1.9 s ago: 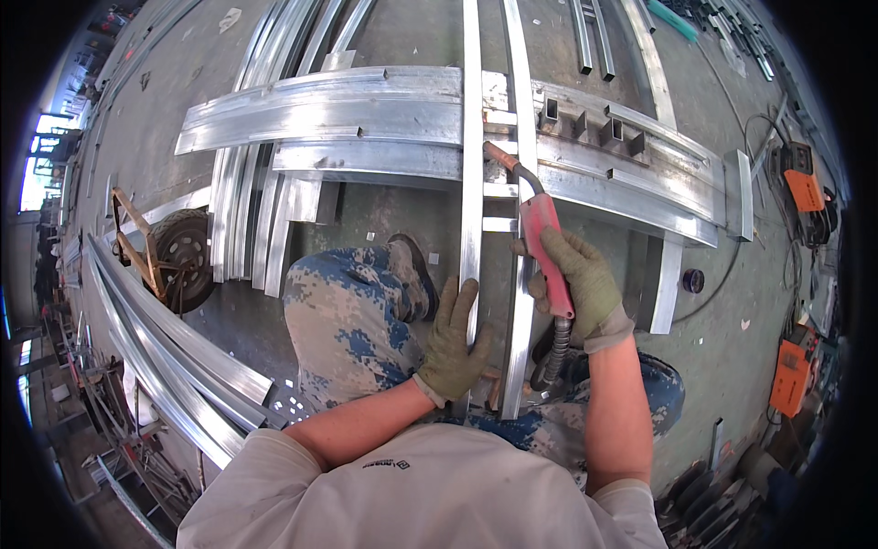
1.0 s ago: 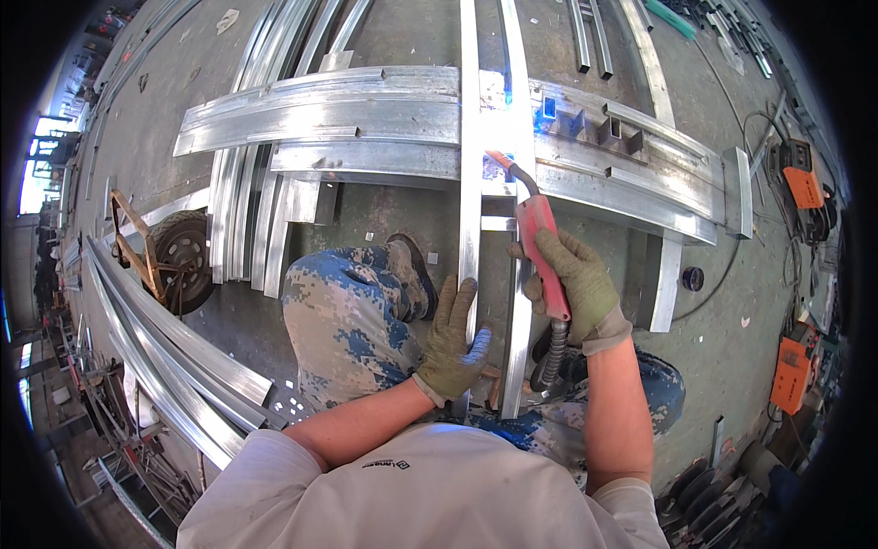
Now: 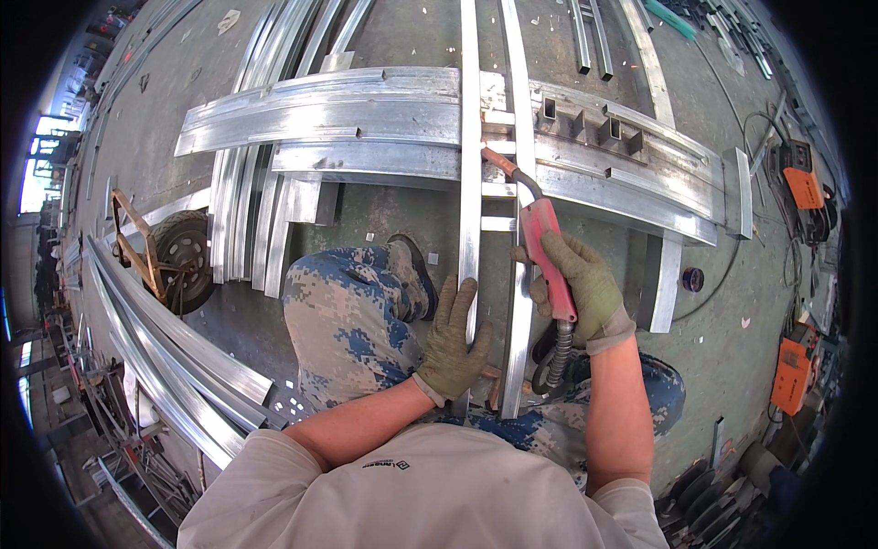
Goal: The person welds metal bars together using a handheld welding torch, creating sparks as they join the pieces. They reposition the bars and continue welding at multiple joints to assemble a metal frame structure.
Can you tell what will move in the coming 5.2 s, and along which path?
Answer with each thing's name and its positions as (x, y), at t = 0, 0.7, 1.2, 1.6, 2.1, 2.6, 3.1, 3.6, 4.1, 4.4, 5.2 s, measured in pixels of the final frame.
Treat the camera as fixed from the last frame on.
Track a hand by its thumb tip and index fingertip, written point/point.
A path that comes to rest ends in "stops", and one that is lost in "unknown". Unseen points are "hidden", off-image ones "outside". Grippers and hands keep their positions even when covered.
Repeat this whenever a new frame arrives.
red-handled welding torch: (540, 229) (543, 229) (549, 225) (540, 228) (547, 230) (540, 274) stops
right hand: (551, 233)/(530, 237) (555, 236)/(533, 241) (560, 228)/(539, 229) (550, 231)/(530, 232) (558, 234)/(538, 234) (550, 283)/(530, 280) stops

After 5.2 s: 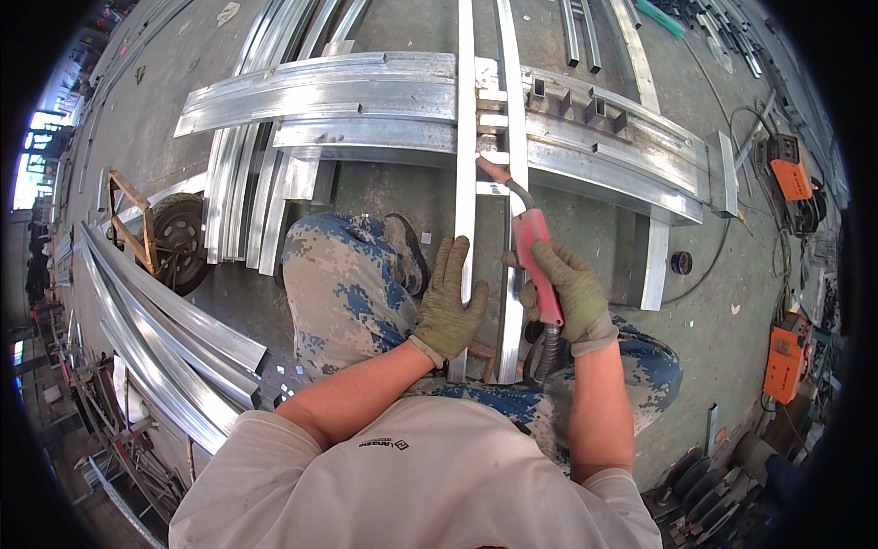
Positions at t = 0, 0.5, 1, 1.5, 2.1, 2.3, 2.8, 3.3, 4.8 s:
red-handled welding torch: (532, 239) (535, 236) (535, 238) (533, 238) (543, 243) (540, 258) (539, 262) stops
right hand: (539, 245)/(524, 245) (543, 243)/(526, 243) (544, 243)/(525, 245) (542, 245)/(524, 245) (553, 250)/(533, 249) (552, 264)/(529, 263) (550, 270)/(531, 265) (544, 268)/(525, 270) (547, 274)/(526, 276)

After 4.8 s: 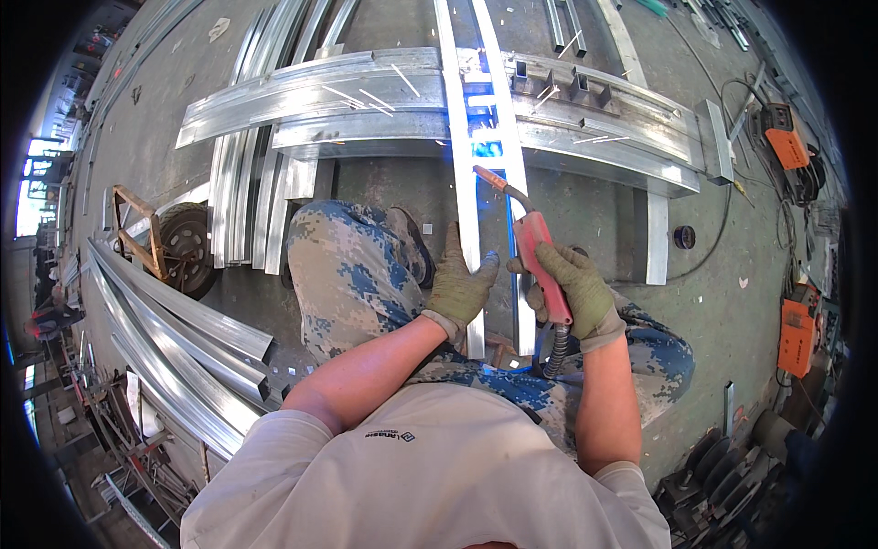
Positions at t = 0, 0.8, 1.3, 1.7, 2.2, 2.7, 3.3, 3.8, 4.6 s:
red-handled welding torch: (534, 240) (538, 238) (538, 238) (534, 239) (546, 229) (569, 242) (555, 252) (549, 238) (559, 238)
ladder-like metal bar frame: (481, 103) (481, 102) (480, 103) (479, 101) (483, 102) (483, 100) (497, 103) (503, 112) (503, 112)
left hand: (492, 258)/(468, 225) (494, 258)/(455, 224) (493, 258)/(449, 225) (493, 257)/(456, 225) (498, 252)/(459, 227) (503, 243)/(478, 223) (558, 258)/(531, 234) (566, 267)/(564, 257) (549, 250)/(567, 255)
right hand: (544, 246)/(524, 252) (550, 245)/(530, 249) (549, 244)/(530, 245) (545, 244)/(527, 250) (554, 237)/(533, 234) (580, 268)/(555, 241) (549, 276)/(550, 254) (539, 263)/(554, 241) (549, 262)/(551, 249)

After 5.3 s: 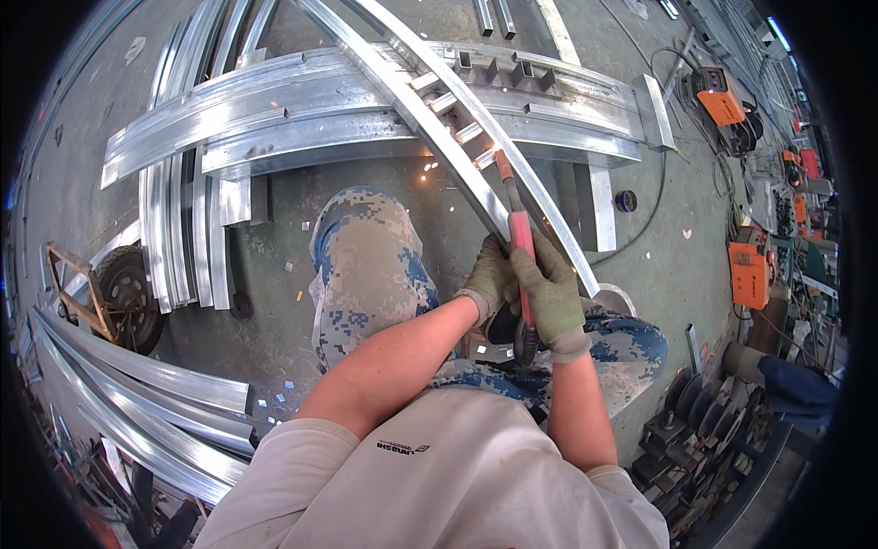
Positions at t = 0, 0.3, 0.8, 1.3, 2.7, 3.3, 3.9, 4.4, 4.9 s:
red-handled welding torch: (520, 229) (516, 225) (517, 229) (517, 229) (498, 229) (497, 195) stops
left hand: (494, 227)/(520, 230) (492, 227)/(522, 239) (522, 247)/(513, 233) (498, 230)/(519, 235) (495, 226)/(523, 230) (529, 268)/(512, 232) (531, 260)/(515, 235) (512, 244)/(508, 228) (516, 243)/(512, 227)
right hand: (515, 253)/(518, 234) (511, 250)/(515, 226) (513, 254)/(520, 228) (514, 255)/(520, 227) (496, 261)/(508, 229) (493, 219)/(502, 197) stops

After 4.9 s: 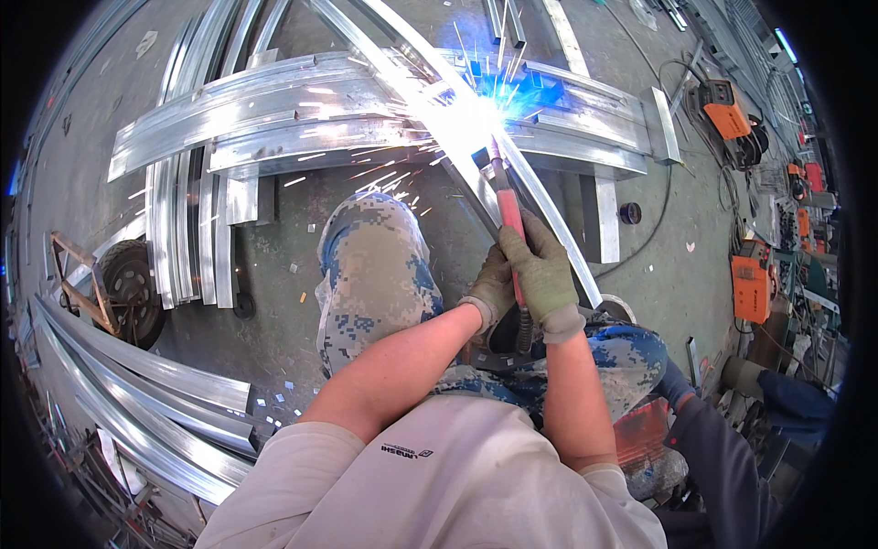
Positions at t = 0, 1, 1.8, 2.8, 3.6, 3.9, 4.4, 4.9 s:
red-handled welding torch: (509, 207) (507, 212) (493, 216) (486, 164) stops
ladder-like metal bar frame: (451, 108) (451, 110) (452, 111) (446, 96) (439, 92) stops
left hand: (522, 254)/(518, 238) (509, 251)/(511, 242) (507, 254)/(520, 246) (534, 275)/(526, 242) (543, 269)/(522, 228) (539, 261)/(529, 236) (546, 276)/(519, 234) (542, 276)/(521, 234)
right hand: (504, 230)/(515, 212) (501, 236)/(511, 215) (492, 243)/(505, 214) (480, 184)/(491, 172) (479, 183)/(488, 174) (482, 188)/(489, 178) stops

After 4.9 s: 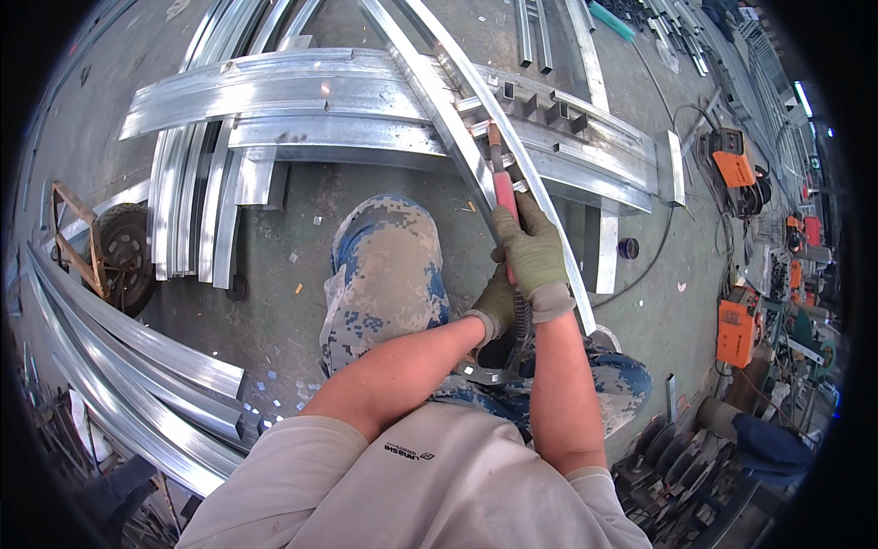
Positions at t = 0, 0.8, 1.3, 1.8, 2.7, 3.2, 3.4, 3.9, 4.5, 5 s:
red-handled welding torch: (503, 189) (504, 193) (503, 192) (490, 159) (499, 154) (498, 151) (500, 156) (491, 158) (498, 154) (506, 140)
left hand: (540, 300)/(525, 256) (528, 278)/(534, 263) (533, 284)/(538, 267) (536, 284)/(529, 265) (536, 289)/(525, 267) (534, 285)/(529, 271) (539, 285)/(532, 268) (543, 284)/(534, 268) (535, 259)/(534, 252) (531, 240)/(535, 245)
right hand: (497, 208)/(509, 198) (495, 212)/(508, 201) (494, 213)/(505, 203) (482, 175)/(493, 169) (494, 168)/(502, 165) (494, 165)/(495, 167) (495, 170)/(498, 170) (485, 173)/(496, 167) (496, 165)/(494, 161) (501, 151)/(498, 150)

